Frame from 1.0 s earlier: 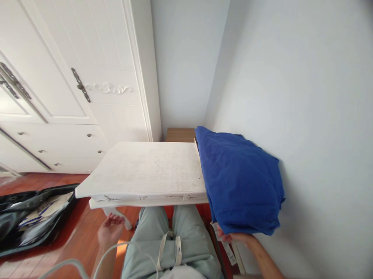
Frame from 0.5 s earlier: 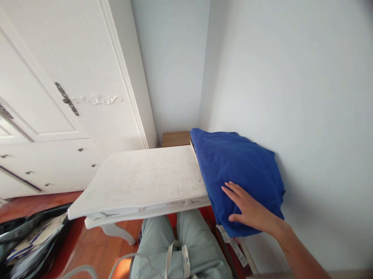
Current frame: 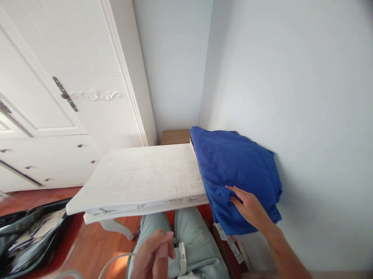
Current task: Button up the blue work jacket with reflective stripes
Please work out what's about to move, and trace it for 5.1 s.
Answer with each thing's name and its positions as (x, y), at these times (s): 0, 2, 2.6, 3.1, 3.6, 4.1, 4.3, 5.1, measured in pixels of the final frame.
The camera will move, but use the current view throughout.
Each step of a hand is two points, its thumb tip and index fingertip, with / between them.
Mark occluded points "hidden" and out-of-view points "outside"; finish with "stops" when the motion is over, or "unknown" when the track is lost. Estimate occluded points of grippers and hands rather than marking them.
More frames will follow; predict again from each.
blue work jacket with reflective stripes: (236, 172) (123, 187) (132, 185) (138, 185) (140, 183) (143, 186) (141, 178) (145, 175)
right hand: (231, 195)/(223, 187) (145, 192)/(142, 183) (175, 162)/(168, 159) (177, 171)/(172, 169) (175, 172)/(172, 170) (179, 161)/(177, 164) (168, 134)/(167, 138) (155, 204)/(148, 209)

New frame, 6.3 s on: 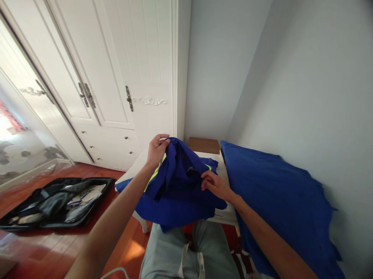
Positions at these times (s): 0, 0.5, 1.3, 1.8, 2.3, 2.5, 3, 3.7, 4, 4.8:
blue work jacket with reflective stripes: (176, 184) (176, 180) (185, 188) (184, 186) stops
left hand: (170, 140)/(169, 137) (146, 139)/(147, 137) (173, 176)/(172, 173) (171, 175)/(176, 170) (172, 175)/(180, 170) (176, 176)/(180, 171) (168, 166)/(171, 165) (185, 174)/(190, 170) (181, 169)/(182, 169) (172, 161)/(171, 168)
right hand: (204, 182)/(200, 178) (203, 182)/(198, 178) (182, 170)/(182, 173) (183, 170)/(183, 174) (182, 170)/(184, 174) (188, 164)/(189, 169) (198, 161)/(200, 162) (184, 168)/(187, 173) (187, 167)/(189, 165) (180, 168)/(180, 170)

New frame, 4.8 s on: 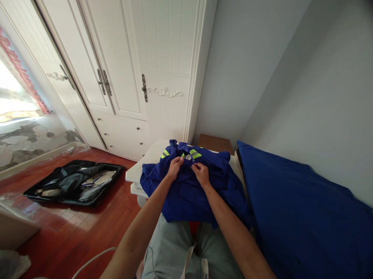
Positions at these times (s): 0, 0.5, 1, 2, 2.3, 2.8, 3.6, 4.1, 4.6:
blue work jacket with reflective stripes: (192, 183) (192, 184) (193, 183) (188, 189) (189, 190) (187, 189) (190, 191) (192, 183) (192, 187)
left hand: (185, 157)/(183, 163) (189, 163)/(188, 163) (178, 156)/(179, 159) (180, 146)/(181, 145) (178, 150)/(182, 145) (175, 207)/(181, 188) (181, 171)/(182, 169) (168, 179)/(171, 176) (182, 171)/(188, 163)
right hand: (192, 165)/(192, 167) (191, 166)/(192, 168) (214, 160)/(213, 162) (189, 214)/(190, 216) (189, 193)/(186, 184) (199, 186)/(196, 186) (195, 190)/(191, 176) (223, 143)/(222, 146) (200, 169)/(201, 169)

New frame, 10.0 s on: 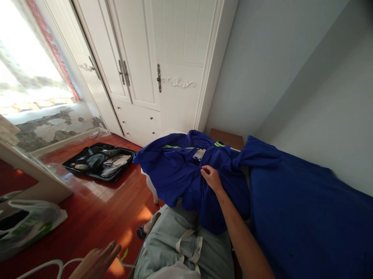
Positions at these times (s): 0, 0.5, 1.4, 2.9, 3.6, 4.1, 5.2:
blue work jacket with reflective stripes: (196, 176) (197, 176) (198, 175) (193, 169) stops
right hand: (201, 169)/(200, 170) (201, 170)/(200, 170) (202, 166)/(200, 168) (197, 154)/(197, 154) (197, 155)/(195, 154) (200, 154)/(199, 154) (187, 163)/(192, 166)

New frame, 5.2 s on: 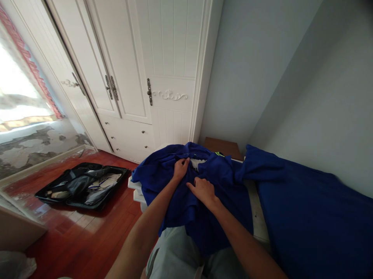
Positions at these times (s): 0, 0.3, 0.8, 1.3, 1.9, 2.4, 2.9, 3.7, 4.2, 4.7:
left hand: (189, 158)/(188, 165) (195, 174)/(192, 164) (197, 182)/(198, 183) (195, 184)/(195, 184) (197, 183)/(197, 182) (197, 182)/(198, 182) (197, 183)/(196, 184) (199, 184)/(198, 184) (189, 174)/(188, 176) (184, 170)/(182, 170)
right hand: (188, 183)/(194, 186) (197, 181)/(196, 187) (199, 182)/(198, 182) (199, 183)/(198, 186) (199, 184)/(198, 185) (199, 183)/(198, 187) (200, 184)/(197, 186) (201, 183)/(198, 182) (202, 181)/(200, 180) (202, 178)/(205, 174)

